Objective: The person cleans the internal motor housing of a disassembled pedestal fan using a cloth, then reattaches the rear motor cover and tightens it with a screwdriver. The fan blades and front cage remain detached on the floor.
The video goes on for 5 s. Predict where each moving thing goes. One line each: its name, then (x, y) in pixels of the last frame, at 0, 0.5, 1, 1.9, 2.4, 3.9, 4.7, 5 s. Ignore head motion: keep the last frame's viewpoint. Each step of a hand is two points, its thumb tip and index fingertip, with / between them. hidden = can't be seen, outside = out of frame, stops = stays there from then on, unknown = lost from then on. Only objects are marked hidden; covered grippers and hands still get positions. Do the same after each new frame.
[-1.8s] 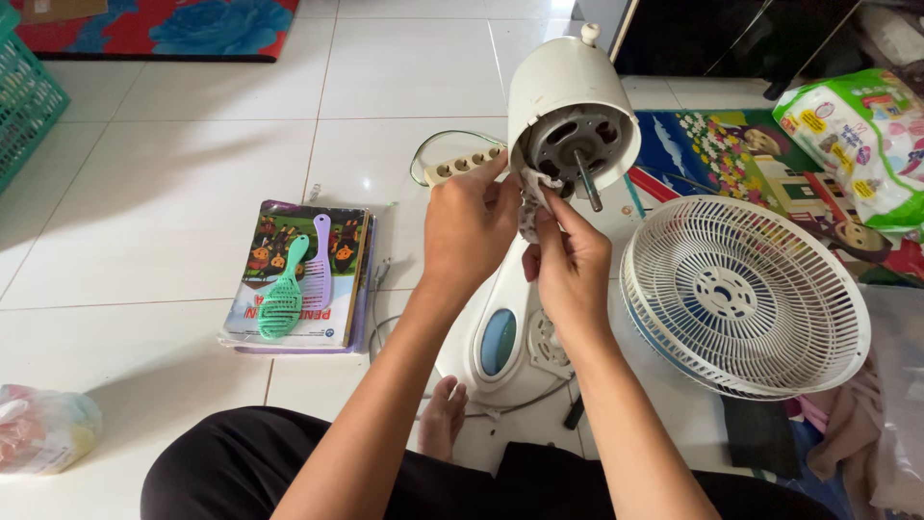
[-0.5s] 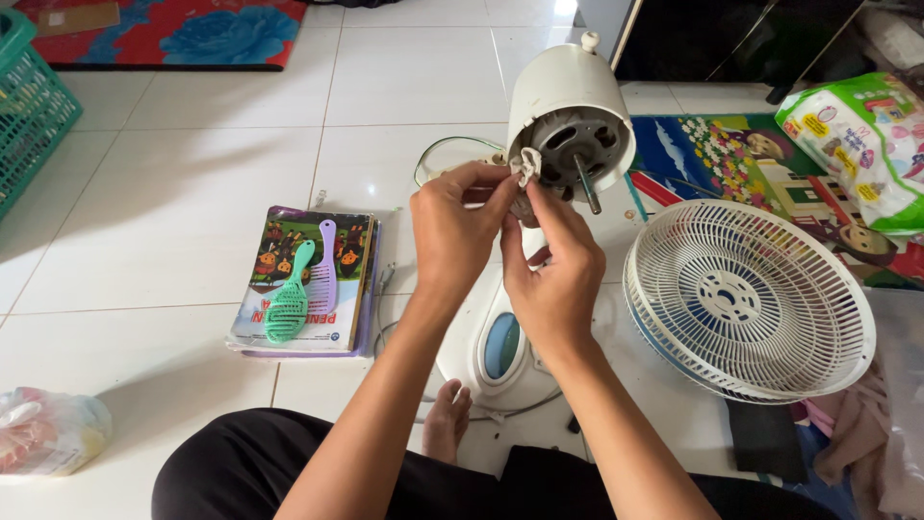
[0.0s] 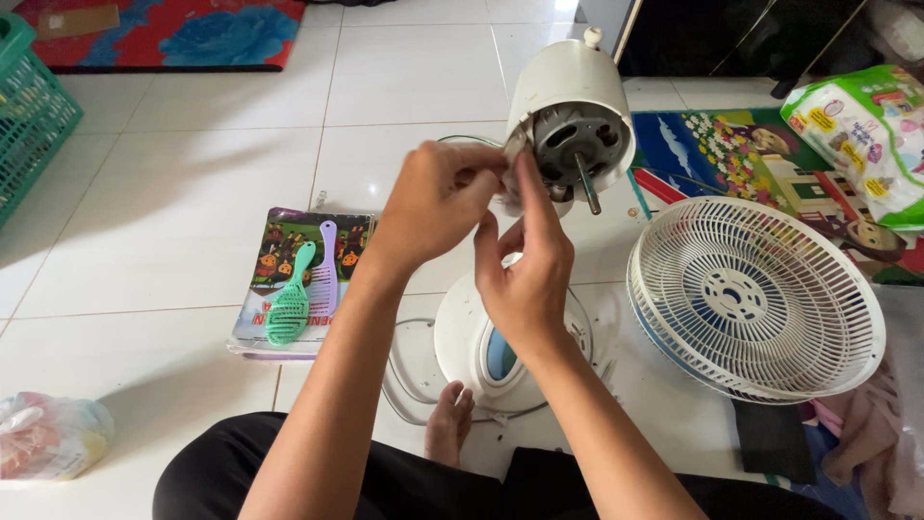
small dirty white cloth: (514, 162) (509, 159) (514, 185) (518, 186) (526, 189) (522, 158) (504, 199) (512, 206)
left hand: (483, 182)/(503, 166) (490, 167)/(499, 119) (503, 167)/(513, 134) (554, 120)/(522, 66) (566, 121)/(534, 16) (554, 116)/(548, 41) stops
right hand: (485, 220)/(526, 149) (481, 237)/(520, 162) (484, 217)/(527, 132) (526, 231)/(518, 190) (530, 208)/(530, 176) (468, 213)/(516, 153) (455, 214)/(527, 143) (472, 226)/(521, 155)

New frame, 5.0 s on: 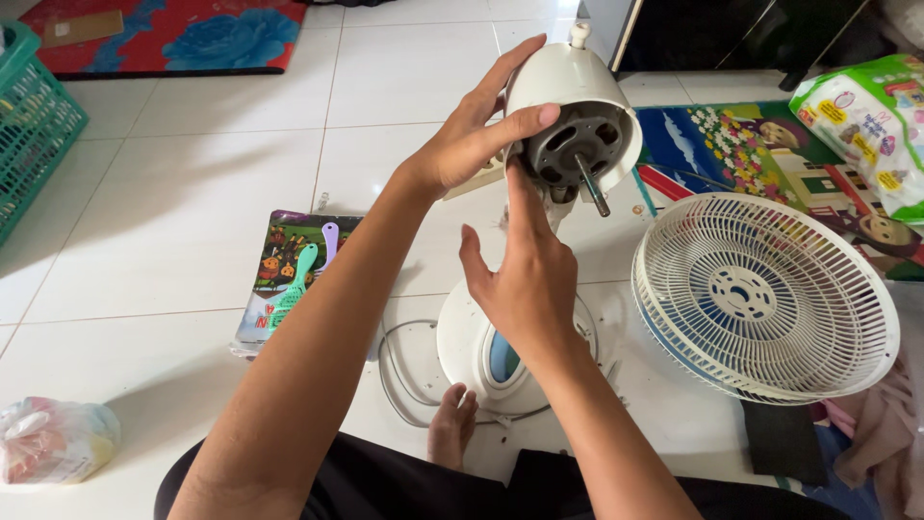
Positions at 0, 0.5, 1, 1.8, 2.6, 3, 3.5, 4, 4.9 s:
small dirty white cloth: (507, 209) (503, 199) (507, 166) (495, 187) (516, 160) (548, 150) (567, 135) (598, 111) (603, 110)
left hand: (549, 120)/(541, 39) (552, 115)/(546, 39) (529, 72)/(546, 35) (524, 83)/(536, 40) (523, 86)/(532, 46) (499, 142)/(516, 57) (555, 124)/(551, 80) (572, 85)/(561, 66) (577, 81)/(580, 68)
right hand: (467, 230)/(515, 156) (445, 215)/(523, 128) (479, 199)/(536, 110) (453, 224)/(513, 137) (564, 185)/(562, 113) (542, 171)/(550, 103) (571, 137)/(589, 116) (589, 117)/(624, 105) (623, 104)/(643, 111)

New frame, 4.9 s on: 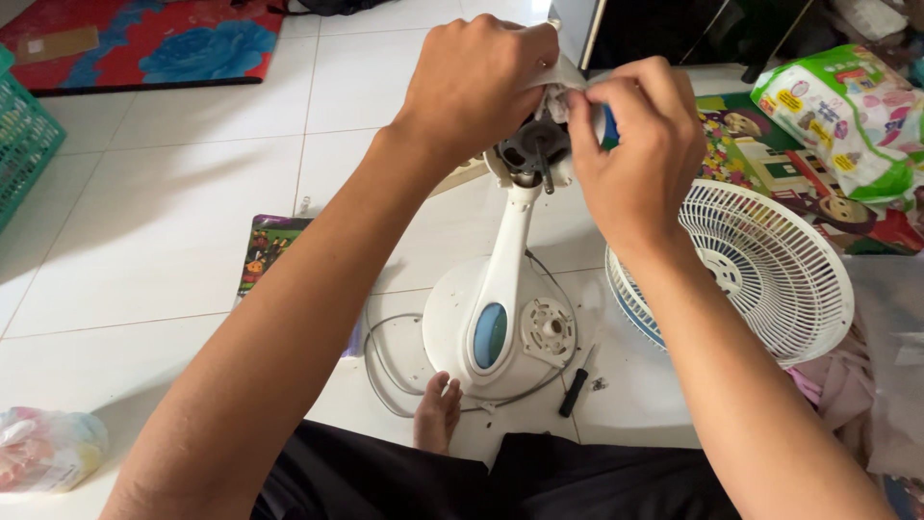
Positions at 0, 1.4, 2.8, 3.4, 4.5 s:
small dirty white cloth: (556, 101) (585, 101) hidden hidden (582, 164)
left hand: (534, 75)/(536, 62) (513, 103)/(543, 65) (518, 108)/(544, 63) (514, 106)/(540, 75) (529, 91)/(554, 73)
right hand: (574, 95)/(591, 101) (610, 145)/(578, 94) (584, 140)/(590, 127) (581, 153)/(590, 157) (571, 167)/(590, 155)

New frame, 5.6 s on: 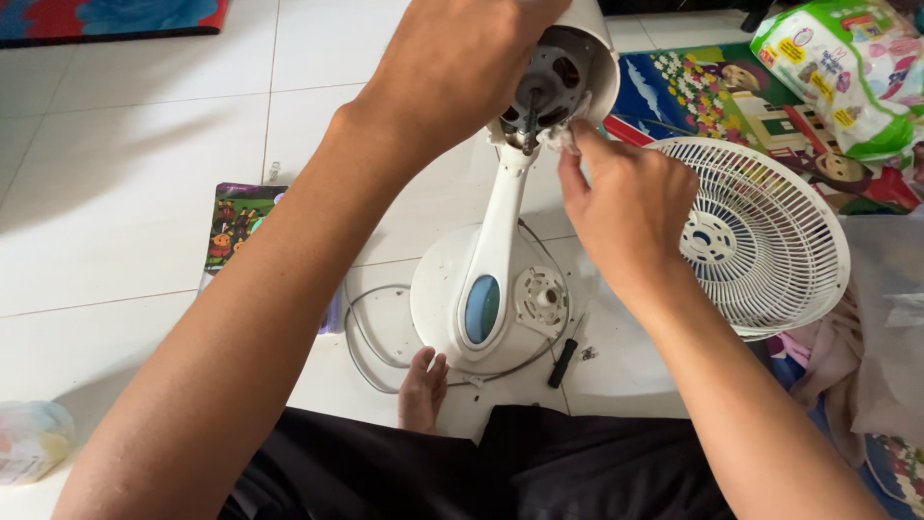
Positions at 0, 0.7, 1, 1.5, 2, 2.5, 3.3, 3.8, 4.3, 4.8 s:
left hand: (528, 30)/outside (523, 33)/(540, 9) (514, 38)/(545, 3) (518, 43)/(550, 3) (513, 49)/(543, 11) (502, 58)/(542, 10) (517, 152)/(540, 174) (537, 142)/(541, 169) (525, 154)/(534, 171) (537, 133)/(541, 162)
right hand: (572, 145)/(574, 128) (534, 165)/(540, 130) (545, 180)/(551, 123) (549, 174)/(550, 125) (547, 160)/(550, 136) (549, 154)/(559, 121) (547, 153)/(552, 143) (552, 165)/(567, 122) (545, 147)/(569, 140) (552, 151)/(552, 146)

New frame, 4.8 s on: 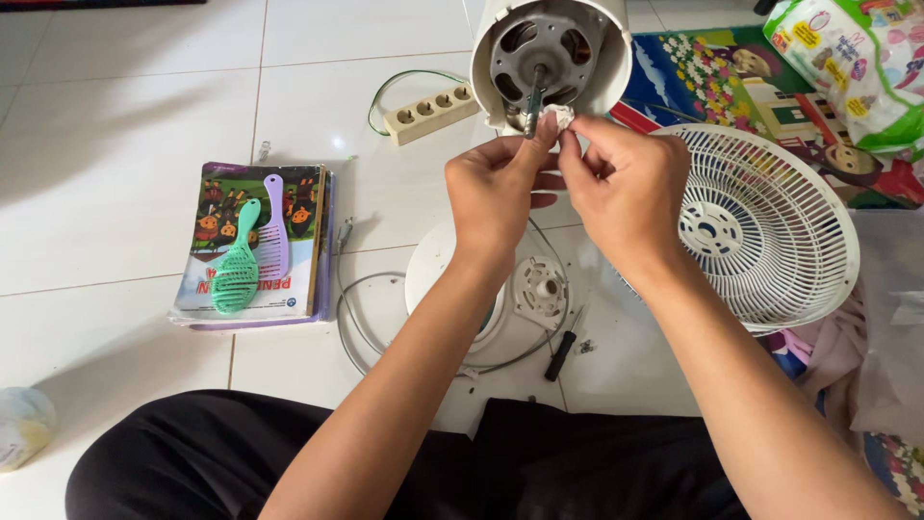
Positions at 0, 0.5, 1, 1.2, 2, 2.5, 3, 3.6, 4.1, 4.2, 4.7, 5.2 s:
small dirty white cloth: (557, 118) (555, 132) (544, 143) (532, 151) (560, 157) (546, 164) (559, 140) (568, 139) (572, 129) stops
left hand: (551, 116)/(553, 149) (535, 130)/(536, 152) (524, 147)/(530, 166) (515, 149)/(521, 171) (558, 184)/(547, 133) (553, 186)/(535, 159) (553, 161)/(559, 129) (557, 163)/(545, 119) (568, 142)/(550, 121) (569, 150)/(555, 125) (559, 169)/(558, 144) (575, 172)/(572, 134)
right hand: (565, 137)/(566, 131) (563, 154)/(569, 144) (544, 170)/(553, 132) (544, 174)/(545, 143) (580, 189)/(578, 172) (604, 149)/(606, 165) (605, 109)/(615, 97) (606, 108)/(612, 124) (603, 107)/(609, 129) (603, 110)/(608, 131) (605, 107)/(611, 129) (598, 109)/(600, 133)

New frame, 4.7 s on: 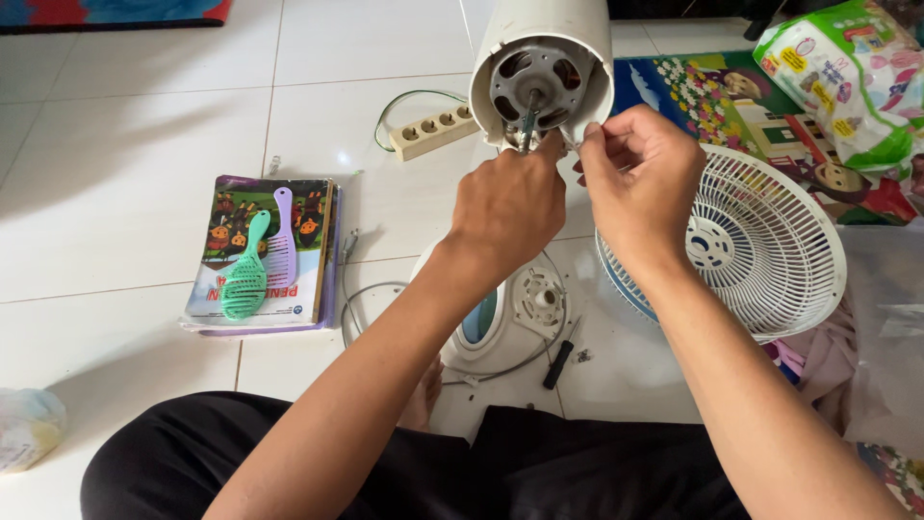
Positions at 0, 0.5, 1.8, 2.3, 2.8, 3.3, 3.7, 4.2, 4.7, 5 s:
small dirty white cloth: (563, 140) (562, 144) (541, 152) (548, 154) (559, 146) (545, 157) (553, 159) (553, 156) (524, 183) (505, 186)
left hand: (546, 182)/(545, 159) (561, 184)/(558, 149) (528, 215)/(540, 151) (534, 200)/(542, 159) (537, 174)/(541, 140) (525, 210)/(532, 164) (539, 200)/(548, 154) (540, 192)/(552, 142) (510, 235)/(541, 152) (499, 244)/(519, 142)
right hand: (586, 125)/(592, 144) (580, 127)/(582, 148) (585, 133)/(593, 149) (586, 129)/(596, 150) (586, 127)/(596, 152) (586, 130)/(596, 154) (584, 129)/(594, 150) (586, 127)/(592, 151) (589, 129)/(591, 141) (542, 167)/(536, 182)

